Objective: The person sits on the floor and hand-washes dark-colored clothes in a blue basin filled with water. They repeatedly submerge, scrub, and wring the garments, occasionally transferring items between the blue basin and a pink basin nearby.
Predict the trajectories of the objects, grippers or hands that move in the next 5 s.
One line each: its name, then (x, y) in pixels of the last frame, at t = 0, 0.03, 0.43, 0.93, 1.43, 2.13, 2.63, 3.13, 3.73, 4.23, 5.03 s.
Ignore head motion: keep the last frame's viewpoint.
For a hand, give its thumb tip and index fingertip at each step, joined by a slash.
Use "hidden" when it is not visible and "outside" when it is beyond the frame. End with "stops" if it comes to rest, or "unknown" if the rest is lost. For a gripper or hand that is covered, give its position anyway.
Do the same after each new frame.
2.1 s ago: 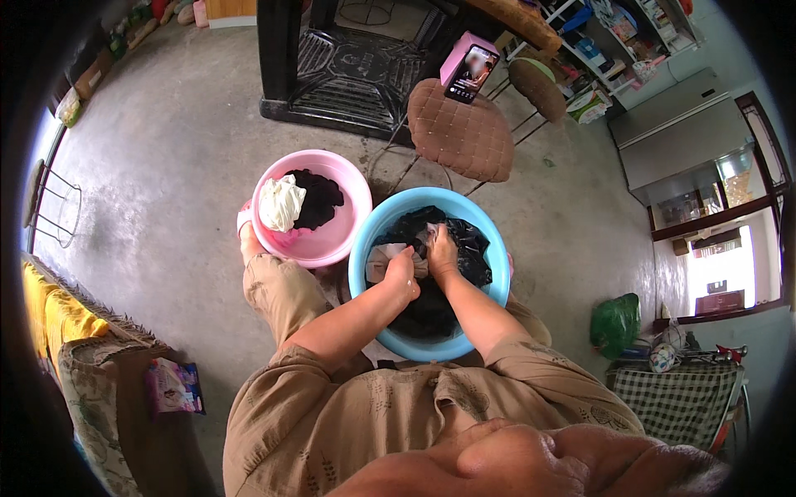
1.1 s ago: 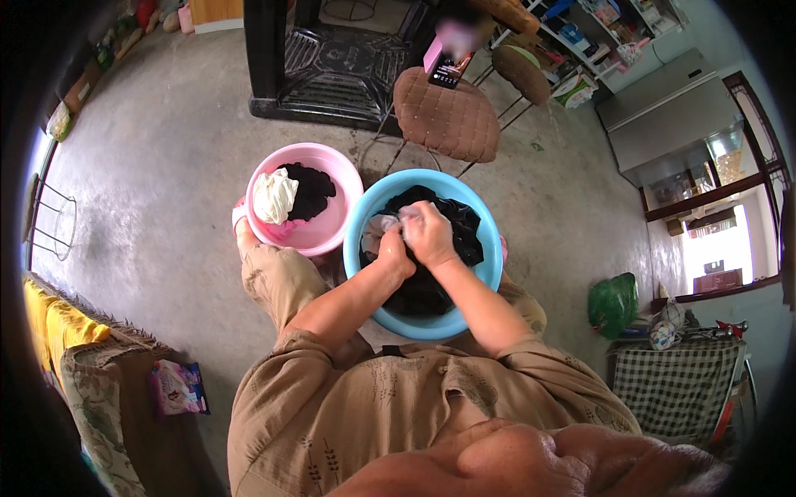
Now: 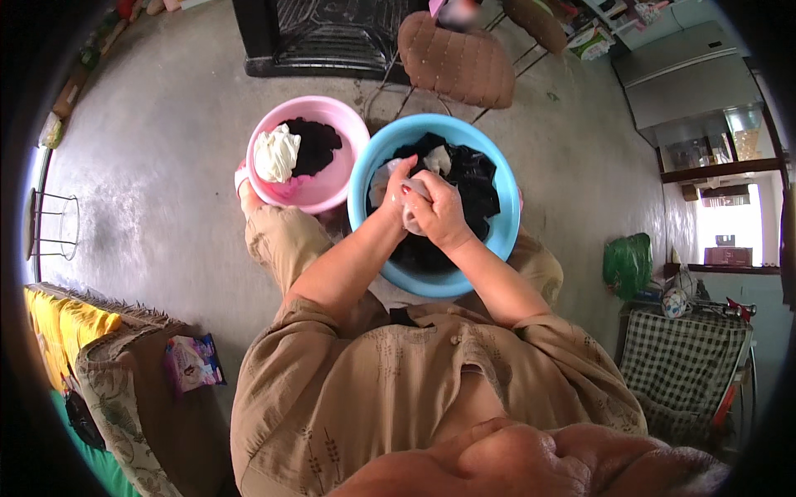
black and beige wet garment: (435, 201) (435, 200) (433, 199) (431, 202) (438, 197) (432, 200) (433, 198) (429, 200) (443, 206) (425, 207) (419, 215)
left hand: (418, 165)/(428, 177) (417, 167)/(426, 180) (412, 161)/(423, 165) (413, 171)/(421, 171) (416, 163)/(433, 169) (452, 195)/(452, 192) (452, 230)/(455, 203) (441, 225)/(429, 208) (447, 178)/(438, 159) (432, 203)/(422, 177) (431, 180)/(413, 178)
right hand: (411, 190)/(411, 184) (404, 198)/(405, 189) (405, 174)/(409, 170) (430, 158)/(434, 156) (409, 190)/(407, 186) (456, 192)/(457, 162) (420, 194)/(422, 178) (422, 181)/(426, 180) (441, 201)/(439, 184) (427, 185)/(435, 164) (431, 171)/(432, 169)

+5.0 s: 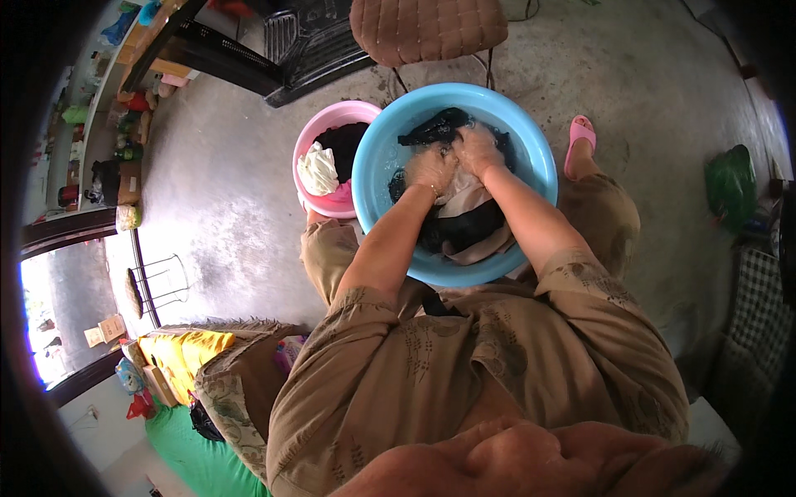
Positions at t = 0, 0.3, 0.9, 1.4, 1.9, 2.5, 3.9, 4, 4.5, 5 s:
black and beige wet garment: (458, 189) (454, 186) (446, 196) (449, 189) (448, 187) (452, 194) (447, 193) (448, 191) (441, 192) (442, 195)
left hand: (455, 150)/(441, 152) (432, 132)/(439, 142) (437, 165)/(443, 149) (439, 180)/(440, 149) (442, 147)/(430, 142) (437, 146)/(434, 145) (401, 136)/(403, 129) (401, 139)/(402, 131) (408, 148)/(412, 136) (397, 141)/(422, 137)
right hand: (455, 139)/(458, 135) (455, 126)/(454, 125) (438, 221)/(437, 207) (442, 160)/(442, 136) (445, 139)/(453, 139) (445, 137)/(449, 140) (429, 153)/(431, 133) (433, 150)/(434, 130) (443, 137)/(441, 119) (415, 185)/(409, 169)

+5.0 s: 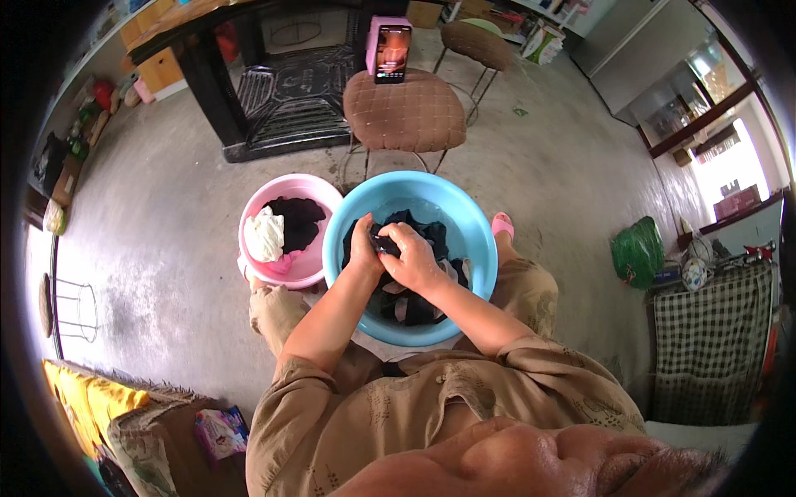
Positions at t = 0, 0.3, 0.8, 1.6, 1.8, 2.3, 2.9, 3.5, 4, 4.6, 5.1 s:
left hand: (368, 214)/(389, 214) (364, 224)/(376, 219) (373, 230)/(387, 226) (376, 216)/(395, 216) (374, 220)/(391, 216) (380, 229)/(393, 223) (381, 218)/(389, 219) (384, 216)/(399, 225) (386, 227)/(401, 223) (376, 215)/(388, 213) (378, 222)/(387, 229)
right hand: (387, 252)/(385, 237) (364, 249)/(367, 243) (389, 213)/(395, 215) (375, 246)/(378, 242) (363, 250)/(367, 246) (394, 208)/(393, 206) (405, 217)/(402, 212) (375, 259)/(386, 257) (388, 211)/(395, 213) (400, 216)/(400, 211) (372, 258)/(372, 245)

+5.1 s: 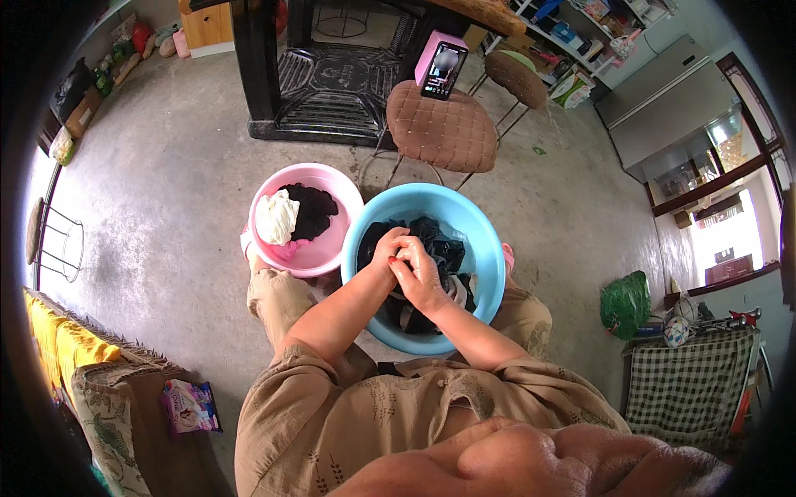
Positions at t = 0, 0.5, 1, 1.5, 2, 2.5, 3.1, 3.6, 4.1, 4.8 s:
left hand: (400, 229)/(407, 237) (406, 238)/(418, 236) (400, 227)/(407, 227) (403, 223)/(409, 231) (405, 236)/(416, 232) (407, 227)/(412, 232) (401, 226)/(416, 224) (402, 238)/(414, 234) stops
right hand: (392, 261)/(395, 249) (418, 215)/(416, 214) (408, 226)/(412, 220) (406, 256)/(404, 246) (416, 219)/(413, 218) (415, 228)/(416, 227) (386, 253)/(381, 244) (415, 219)/(413, 217) (418, 219)/(420, 213) (400, 222)/(396, 218)

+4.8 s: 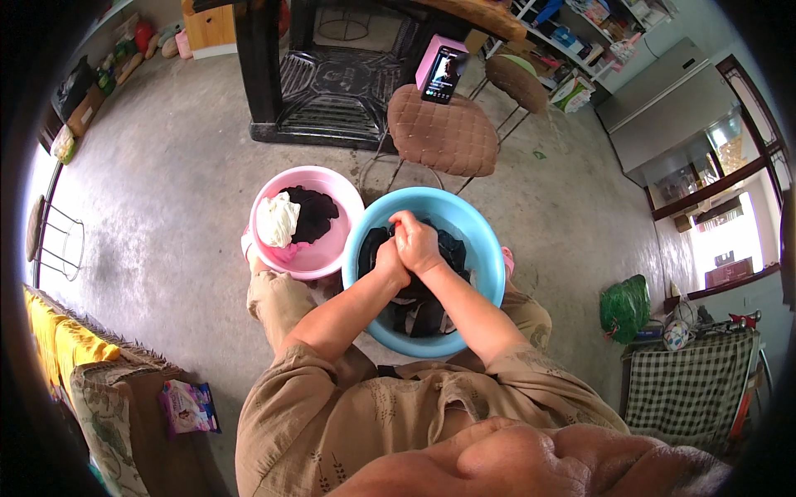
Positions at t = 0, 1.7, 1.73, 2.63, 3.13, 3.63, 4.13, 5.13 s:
right hand: (400, 225)/(396, 221) (414, 226)/(415, 223) (414, 226)/(415, 223) (403, 259)/(412, 256) (407, 220)/(410, 221) (412, 225)/(416, 219) (400, 257)/(404, 247) (421, 229)/(421, 217)

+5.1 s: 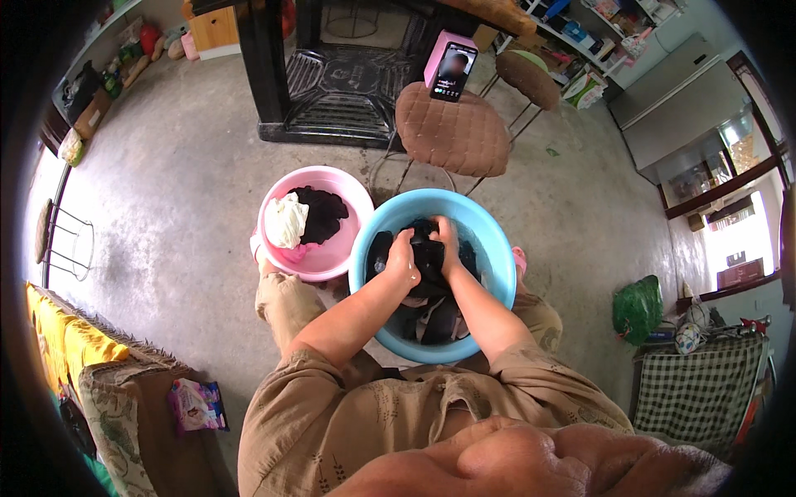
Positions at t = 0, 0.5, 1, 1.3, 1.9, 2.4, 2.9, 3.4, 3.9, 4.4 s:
left hand: (412, 229)/(421, 229) (410, 235)/(416, 242) (408, 227)/(426, 227) (398, 221)/(410, 224) (406, 225)/(417, 226) (399, 234)/(413, 231) (406, 237)/(414, 236) (404, 225)/(421, 227) (408, 234)/(418, 237) (404, 235)/(411, 235)
right hand: (430, 230)/(431, 218) (405, 254)/(404, 248) (445, 224)/(447, 213) (422, 240)/(425, 226) (427, 235)/(425, 230) (396, 243)/(404, 246) (423, 224)/(429, 220) (414, 247)/(420, 239) (400, 259)/(410, 256) (422, 231)/(427, 222)

